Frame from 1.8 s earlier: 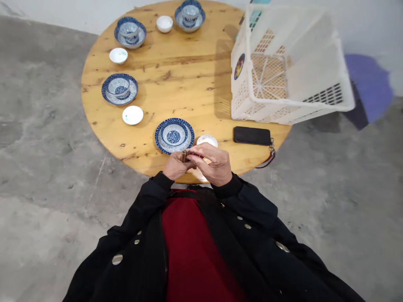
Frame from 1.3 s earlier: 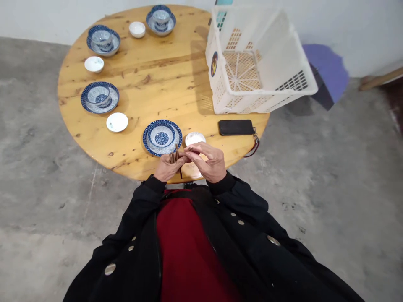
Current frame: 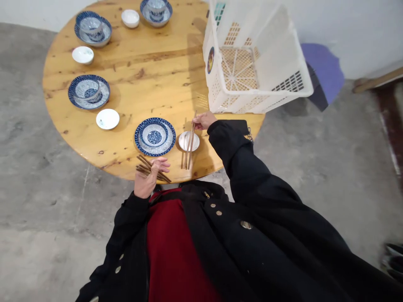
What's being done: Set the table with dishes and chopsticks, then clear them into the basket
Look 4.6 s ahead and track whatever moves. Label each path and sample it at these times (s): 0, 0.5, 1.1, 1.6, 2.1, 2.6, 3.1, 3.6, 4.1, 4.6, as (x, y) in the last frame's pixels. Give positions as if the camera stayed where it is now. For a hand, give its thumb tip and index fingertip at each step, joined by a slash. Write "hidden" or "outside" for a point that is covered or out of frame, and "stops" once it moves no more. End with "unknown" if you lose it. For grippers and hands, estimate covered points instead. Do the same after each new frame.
pair of wooden chopsticks: (191, 143) (189, 139) (189, 136) (189, 136) (189, 135) (189, 134) (185, 137) stops
pair of wooden chopsticks: (153, 169) (169, 152) (179, 152) (183, 151) (184, 151) (186, 151) (184, 150) (157, 155) (136, 171) (77, 175)
left hand: (160, 160)/(166, 161) (178, 146)/(178, 159) (182, 154)/(181, 157) (185, 154)/(183, 149) (186, 155)/(186, 149) (187, 155)/(187, 150) (186, 153)/(185, 148) (174, 149)/(178, 155) (146, 162)/(156, 170) (58, 162)/(89, 153)
right hand: (190, 121)/(193, 123) (186, 120)/(189, 123) (197, 122)/(199, 127) (192, 144)/(190, 140) (191, 146)/(187, 142) (192, 147)/(187, 141) (194, 144)/(191, 140) (171, 146)/(168, 143) (134, 156)/(144, 163) (128, 148)/(134, 149)

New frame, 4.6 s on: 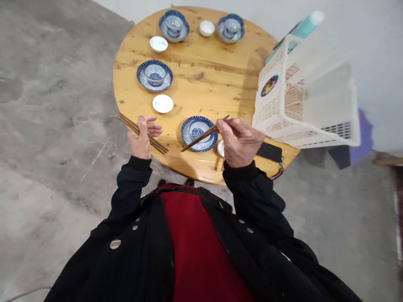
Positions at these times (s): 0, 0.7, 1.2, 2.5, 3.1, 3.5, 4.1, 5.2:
pair of wooden chopsticks: (205, 134) (190, 134) (183, 156) (152, 114) (161, 100) (161, 100) (162, 102) (161, 99)
pair of wooden chopsticks: (142, 134) (137, 160) (148, 173) (123, 120) (139, 107) (140, 107) (140, 111) (136, 101)
left hand: (140, 115)/(156, 120) (135, 144)/(149, 147) (158, 169)/(160, 166) (128, 127)/(127, 135) (140, 112)/(137, 118) (139, 111)/(136, 117) (141, 113)/(138, 119) (137, 103)/(130, 110)
right hand: (220, 123)/(214, 127) (193, 125)/(192, 131) (199, 128)/(198, 139) (174, 100)/(176, 105) (177, 93)/(177, 94) (175, 92)/(176, 97) (175, 95)/(176, 97) (181, 96)/(178, 98)

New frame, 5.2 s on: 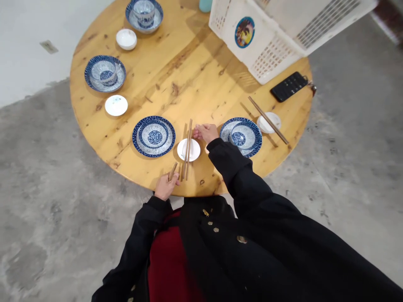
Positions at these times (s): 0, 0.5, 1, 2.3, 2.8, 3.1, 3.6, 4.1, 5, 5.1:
pair of wooden chopsticks: (173, 173) (173, 172) (179, 173) (177, 173) (158, 179) (149, 191) (111, 195) (85, 210) (60, 137) (58, 134)
left hand: (177, 174)/(178, 185) (179, 176)/(180, 183) (184, 175)/(185, 182) (182, 175)/(182, 182) (170, 168)/(175, 171) (165, 184)/(164, 183) (114, 199)/(125, 188) (78, 219)/(100, 205) (54, 143)/(74, 147) (51, 139)/(72, 144)
right hand: (195, 126)/(196, 130) (203, 128)/(202, 131) (205, 134)/(201, 137) (204, 132)/(201, 133) (178, 151)/(176, 152) (135, 182)/(138, 178) (79, 197)/(103, 197) (40, 211)/(68, 204) (29, 115)/(53, 125) (28, 111)/(51, 121)

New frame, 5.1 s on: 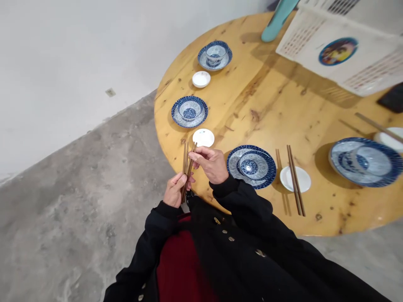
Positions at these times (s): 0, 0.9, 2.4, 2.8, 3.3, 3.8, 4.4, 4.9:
pair of wooden chopsticks: (191, 165) (198, 145) (191, 131) (180, 142) (198, 139) (183, 127) (194, 125) (189, 139)
pair of wooden chopsticks: (184, 168) (154, 132) (193, 133) (188, 128) (179, 114) (193, 133) (169, 123) (165, 131)
left hand: (187, 175)/(192, 176) (155, 133)/(160, 137) (186, 140)/(193, 143) (185, 132)/(190, 138) (177, 121)/(182, 106) (185, 147)/(196, 141) (176, 128)/(189, 130) (172, 135)/(180, 137)
right hand: (188, 153)/(191, 158) (201, 139)/(203, 142) (187, 129)/(188, 136) (188, 134)/(189, 140) (214, 125)/(214, 138) (187, 114)/(190, 123) (196, 116)/(196, 126) (190, 135)/(189, 143)

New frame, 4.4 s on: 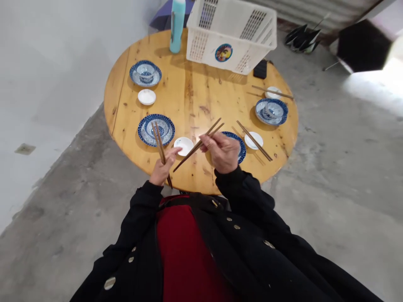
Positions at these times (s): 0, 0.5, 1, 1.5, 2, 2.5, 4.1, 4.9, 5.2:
pair of wooden chopsticks: (198, 144) (191, 157) (196, 146) (187, 143) (186, 143) stops
pair of wooden chopsticks: (162, 154) (155, 162) (167, 166) (169, 162) (173, 161) (173, 161) hidden (171, 162) (170, 155)
left hand: (176, 154)/(181, 149) (166, 162)/(170, 159) (178, 167)/(179, 168) (182, 163)/(182, 168) (184, 159)/(183, 167) (184, 159)/(184, 167) unknown
right hand: (199, 136)/(199, 144) (191, 154)/(193, 160) (199, 134)/(199, 141) (187, 128)/(191, 132) (185, 130)/(189, 133) (183, 132)/(187, 135) (194, 132)/(198, 139) (170, 161)/(177, 168) (169, 153)/(169, 159)

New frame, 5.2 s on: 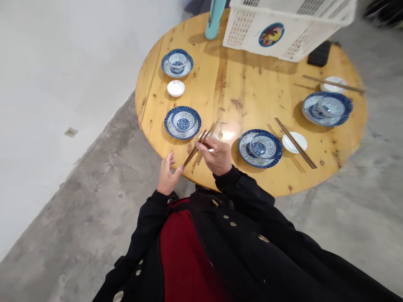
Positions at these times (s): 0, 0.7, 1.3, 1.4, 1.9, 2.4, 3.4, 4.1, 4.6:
pair of wooden chopsticks: (196, 148) (185, 142) (160, 118) (168, 113) (180, 94) (174, 82) (174, 85) (172, 84) (182, 80)
left hand: (182, 167)/(175, 156) (147, 168)/(151, 167) (136, 124)/(146, 132) (137, 118)/(148, 126) (153, 101)/(158, 111) (154, 88)/(154, 93) (156, 91)/(155, 97) (157, 87)/(159, 88) (171, 86)/(172, 86)
right hand: (196, 145)/(195, 152) (187, 133)/(187, 138) (165, 103)/(166, 112) (173, 101)/(174, 108) (185, 82)/(186, 91) (185, 79)/(185, 81) (185, 82)/(184, 85) (170, 81)/(172, 87) (151, 96)/(153, 103)

